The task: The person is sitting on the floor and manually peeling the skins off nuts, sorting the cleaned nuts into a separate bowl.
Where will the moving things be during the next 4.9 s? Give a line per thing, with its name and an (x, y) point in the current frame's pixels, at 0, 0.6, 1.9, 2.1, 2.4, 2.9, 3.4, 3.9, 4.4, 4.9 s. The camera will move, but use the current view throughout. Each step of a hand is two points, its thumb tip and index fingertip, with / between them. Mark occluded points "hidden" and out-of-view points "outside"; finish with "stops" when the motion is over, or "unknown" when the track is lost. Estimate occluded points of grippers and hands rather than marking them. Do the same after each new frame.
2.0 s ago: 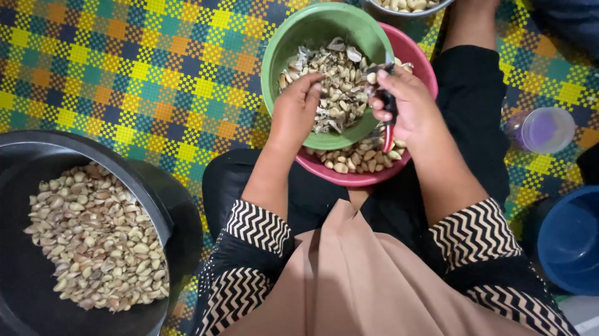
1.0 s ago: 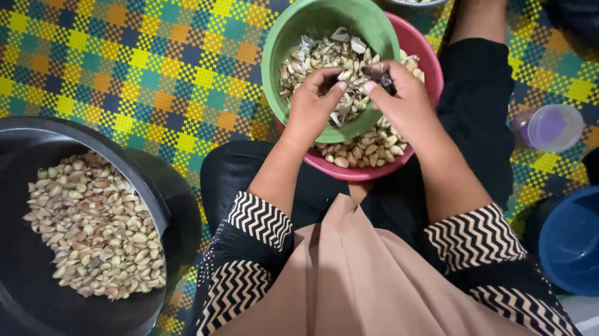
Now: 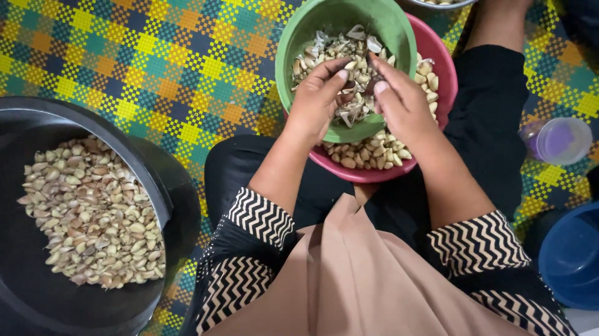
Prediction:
small knife with red and black handle: (376, 80) (357, 75) (361, 80) (362, 82) (362, 83) (361, 84) (373, 104) (374, 88) (380, 84) (396, 80)
pale garlic clove: (350, 66) (346, 71) (341, 70) (342, 70) (345, 71) (345, 76) (344, 80) hidden hidden hidden
left hand: (343, 76)/(349, 61) (345, 83)/(349, 63) (335, 77)/(331, 64) (342, 80)/(336, 59) (344, 82)/(340, 64) (348, 86)/(343, 67) (343, 89)/(343, 70) (335, 93)/(333, 59) (341, 92)/(352, 68) (327, 87)/(332, 61)
right hand: (381, 87)/(373, 59) (360, 94)/(359, 59) (364, 88)/(357, 71) (358, 94)/(357, 60) (356, 94)/(356, 63) (357, 90)/(353, 67) (372, 78)/(366, 68) (365, 95)/(364, 72) (365, 84)/(371, 70) (377, 89)/(390, 55)

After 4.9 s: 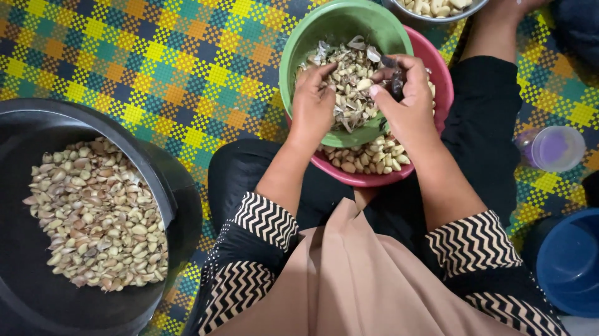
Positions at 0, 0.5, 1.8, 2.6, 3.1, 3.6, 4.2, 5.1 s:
small knife with red and black handle: (395, 84) (372, 86) (367, 87) (384, 88) (449, 104) (398, 173) (414, 168) (452, 156)
green plastic bowl: (346, 73) (346, 73) (346, 73) (346, 73) (349, 70) (355, 66) (401, 44) (392, 118)
red plastic basin: (371, 106) (371, 106) (371, 106) (371, 106) (371, 106) (381, 100) (408, 90) (389, 138)
pale garlic clove: hidden (348, 82) (333, 78) (366, 87) hidden hidden hidden hidden
left hand: (328, 91)/(333, 66) (347, 95)/(348, 73) (323, 78)/(335, 79) (342, 84)/(348, 80) (324, 83)/(325, 54) (296, 82)/(299, 64) (292, 96)/(293, 77) (241, 185)/(230, 168)
right hand: (376, 93)/(389, 60) (378, 93)/(370, 66) (367, 94)/(361, 77) (367, 95)/(374, 77) (430, 94)/(435, 78) (393, 169)/(387, 165) (380, 156)/(390, 139) (439, 173)/(455, 139)

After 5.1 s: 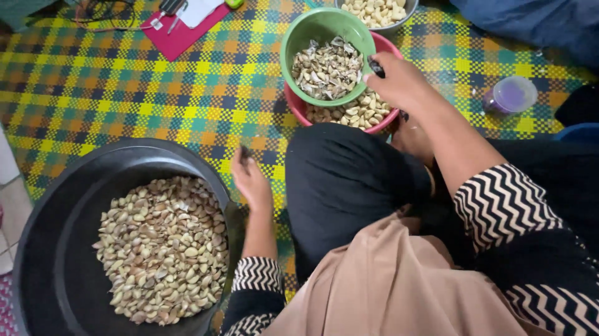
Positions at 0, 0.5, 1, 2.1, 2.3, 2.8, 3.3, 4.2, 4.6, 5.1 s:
small knife with red and black handle: (376, 67) (350, 80) (321, 75) (409, 56) (408, 54) (372, 50) (366, 51) (354, 39) (357, 39) (353, 34)
green plastic bowl: (328, 57) (326, 65) (319, 67) (333, 77) (335, 80) (323, 58) stops
red plastic basin: (345, 84) (345, 84) (345, 84) (359, 91) (358, 92) (352, 70) stops
left hand: (251, 162)/(240, 150) (298, 228)/(286, 211) (292, 218)/(280, 204) (248, 200)/(251, 192) (243, 198)/(251, 190) (287, 130)/(273, 110) (316, 80)/(319, 80) (335, 44)/(333, 34) (334, 44)/(333, 34) (336, 43)/(339, 36)
right hand: (371, 79)/(375, 59) (365, 91)/(355, 74) (329, 85)/(314, 62) (405, 69)/(405, 48) (403, 63)/(406, 42) (363, 57)/(360, 44) (360, 60)/(358, 41) (363, 44)/(353, 28) (360, 45)/(352, 30) (358, 41)/(349, 23)

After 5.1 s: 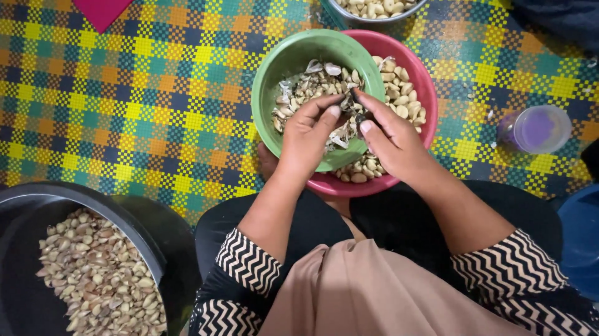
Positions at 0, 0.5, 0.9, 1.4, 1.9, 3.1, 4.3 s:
small knife with red and black handle: (361, 113) (366, 114) (350, 123) (359, 117) (357, 117) (361, 119) (354, 119)
left hand: (335, 111)/(340, 98) (328, 110)/(329, 96) (328, 110)/(327, 92) (340, 117)/(336, 94) (336, 116)/(334, 97) (332, 113)/(329, 91) (333, 119)/(335, 110)
right hand: (368, 126)/(357, 93) (373, 123)/(364, 93) (355, 137)/(348, 108) (359, 131)/(354, 101) (357, 126)/(348, 101) (368, 120)/(353, 101) (355, 126)/(348, 105)

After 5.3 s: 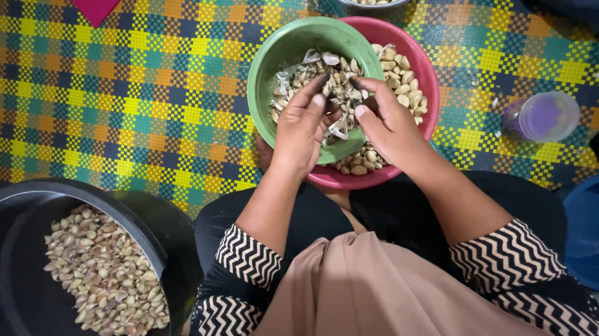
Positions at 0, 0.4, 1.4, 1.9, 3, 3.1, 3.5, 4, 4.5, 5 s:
small knife with red and black handle: (367, 101) (351, 105) (356, 103) (357, 106) (357, 118) (357, 117) (368, 105) (355, 104) stops
pale garlic clove: (327, 90) (336, 93) (338, 96) (337, 97) (338, 100) (337, 100) (330, 93) (330, 91) (335, 100) (332, 95)
left hand: (321, 96)/(322, 76) (335, 105)/(336, 84) (339, 108)/(333, 85) (340, 109)/(335, 89) (336, 106)/(339, 85) (335, 107)/(338, 86) (320, 104)/(324, 82) (331, 107)/(323, 78) (328, 111)/(333, 90) (327, 105)/(326, 86)
right hand: (359, 108)/(352, 82) (352, 116)/(348, 85) (358, 119)/(348, 88) (361, 119)/(349, 92) (364, 114)/(348, 97) (363, 113)/(347, 97) (378, 100)/(361, 85) (353, 117)/(344, 91) (351, 116)/(343, 84) (354, 113)/(344, 93)

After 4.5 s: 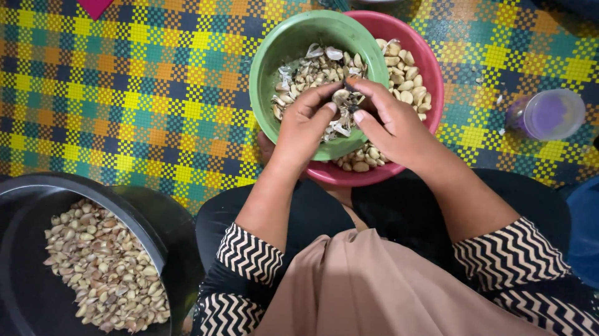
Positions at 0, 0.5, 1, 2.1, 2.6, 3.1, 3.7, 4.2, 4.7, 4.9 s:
small knife with red and black handle: (361, 102) (359, 100) (358, 101) (359, 98) (358, 104) (379, 96) (410, 96) (355, 118) (351, 103) (349, 97)
left hand: (332, 108)/(338, 87) (331, 102)/(330, 83) (331, 102)/(330, 85) (334, 105)/(334, 87) (331, 99)/(329, 85) (323, 102)/(319, 76) (334, 94)/(340, 87) (336, 88)/(338, 87) (313, 109)/(311, 88) (316, 103)/(315, 88)
right hand: (355, 113)/(348, 81) (359, 111)/(349, 91) (359, 110)/(348, 94) (371, 104)/(356, 92) (360, 111)/(348, 92) (362, 104)/(367, 77) (407, 110)/(405, 87) (364, 129)/(362, 117) (342, 118)/(339, 82) (344, 105)/(341, 85)

